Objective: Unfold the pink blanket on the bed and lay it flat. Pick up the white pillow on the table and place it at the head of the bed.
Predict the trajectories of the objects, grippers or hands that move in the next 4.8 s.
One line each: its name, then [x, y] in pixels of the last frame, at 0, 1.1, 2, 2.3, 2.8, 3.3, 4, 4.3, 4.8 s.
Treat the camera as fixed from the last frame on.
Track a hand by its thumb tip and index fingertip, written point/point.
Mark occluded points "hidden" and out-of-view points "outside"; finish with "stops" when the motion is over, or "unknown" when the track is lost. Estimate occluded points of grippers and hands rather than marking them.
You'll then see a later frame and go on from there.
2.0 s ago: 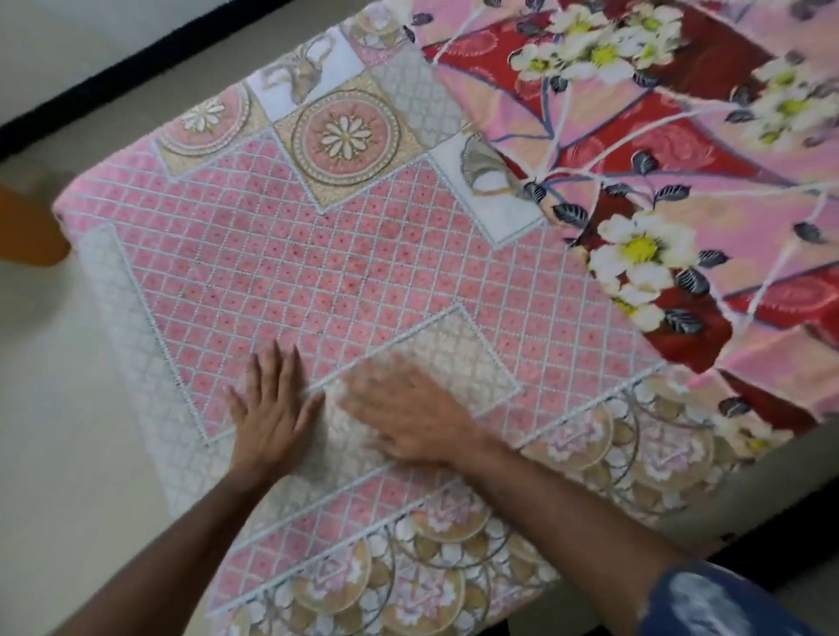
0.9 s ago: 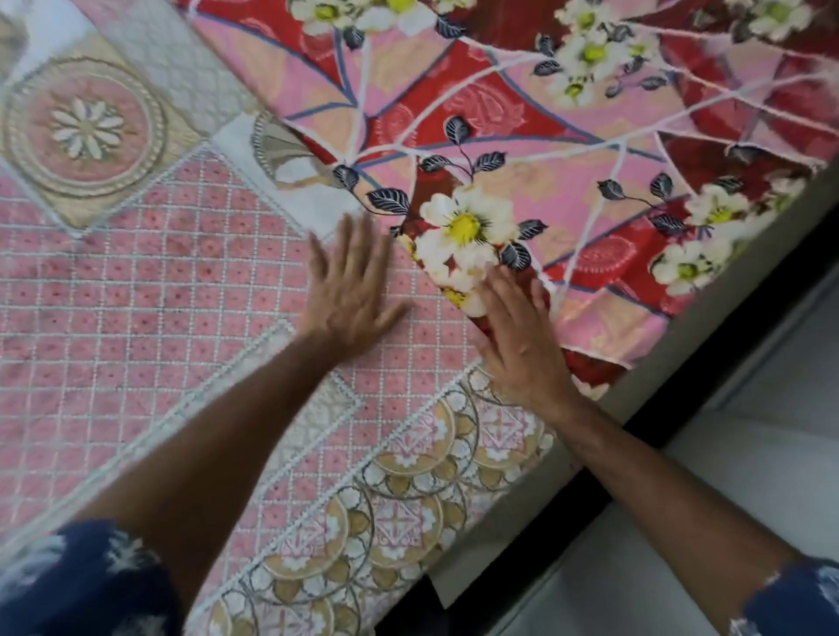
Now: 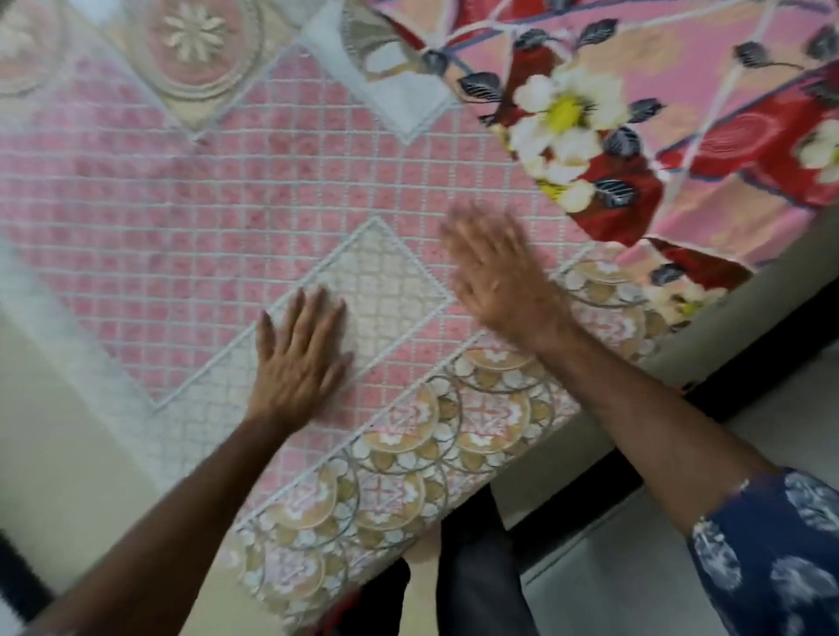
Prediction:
left hand: [344, 355]/[336, 307] outside unknown
right hand: [455, 275]/[447, 225] [68, 634]/[91, 554] unknown

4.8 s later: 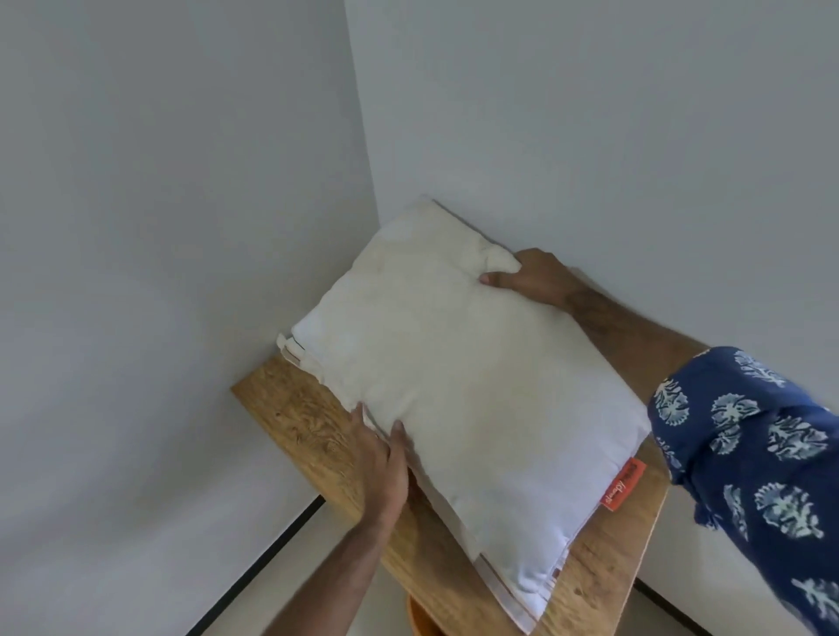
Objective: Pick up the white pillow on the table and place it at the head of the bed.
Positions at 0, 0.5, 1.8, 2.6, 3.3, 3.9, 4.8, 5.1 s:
white pillow: [465, 387] [519, 354] hidden hidden hidden hidden hidden hidden
left hand: [398, 421]/[363, 403] [409, 372]/[432, 369] unknown
right hand: [480, 280]/[501, 275] [570, 295]/[594, 259] unknown

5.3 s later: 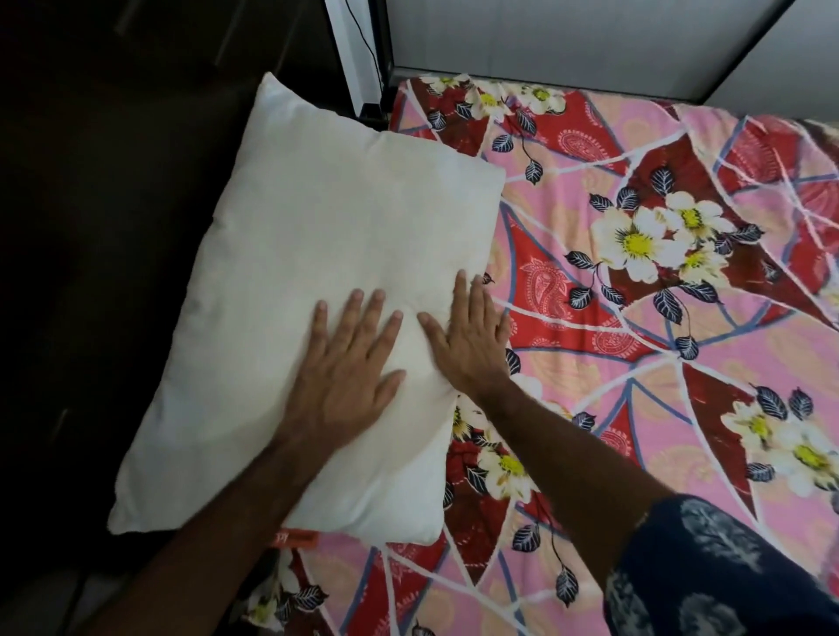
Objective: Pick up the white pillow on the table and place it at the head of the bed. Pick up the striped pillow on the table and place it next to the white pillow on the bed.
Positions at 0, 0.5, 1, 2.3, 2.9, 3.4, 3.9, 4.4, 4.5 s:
left hand: [398, 367]/[390, 309] [550, 460]/[540, 372] unknown
right hand: [425, 312]/[464, 274] [598, 491]/[619, 398] unknown

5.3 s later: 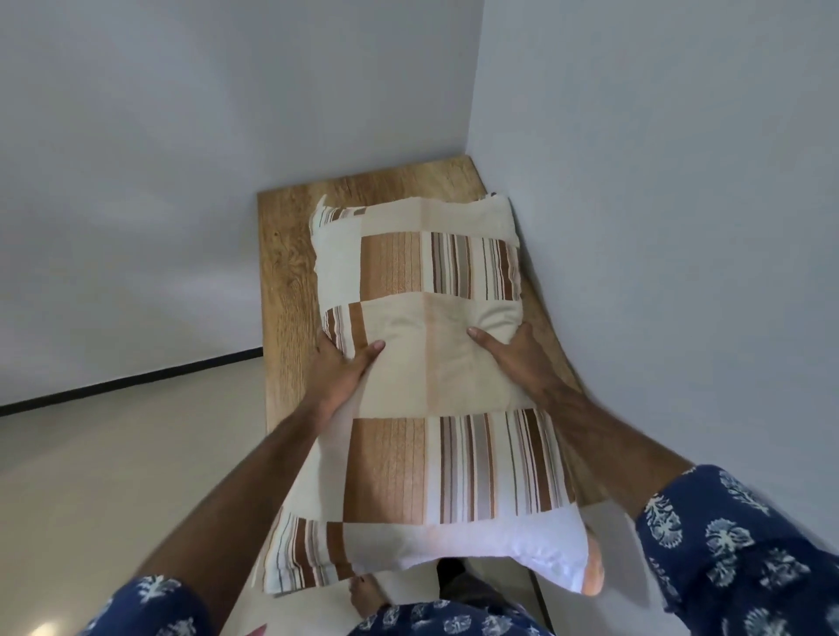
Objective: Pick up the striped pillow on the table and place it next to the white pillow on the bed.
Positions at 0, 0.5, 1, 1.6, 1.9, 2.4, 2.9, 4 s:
brown and cream striped pillow: [426, 380] [366, 417] outside hidden hidden hidden hidden hidden
left hand: [382, 341]/[349, 329] [278, 387]/[237, 369] outside unknown
right hand: [469, 328]/[497, 326] [403, 347]/[418, 316] outside unknown

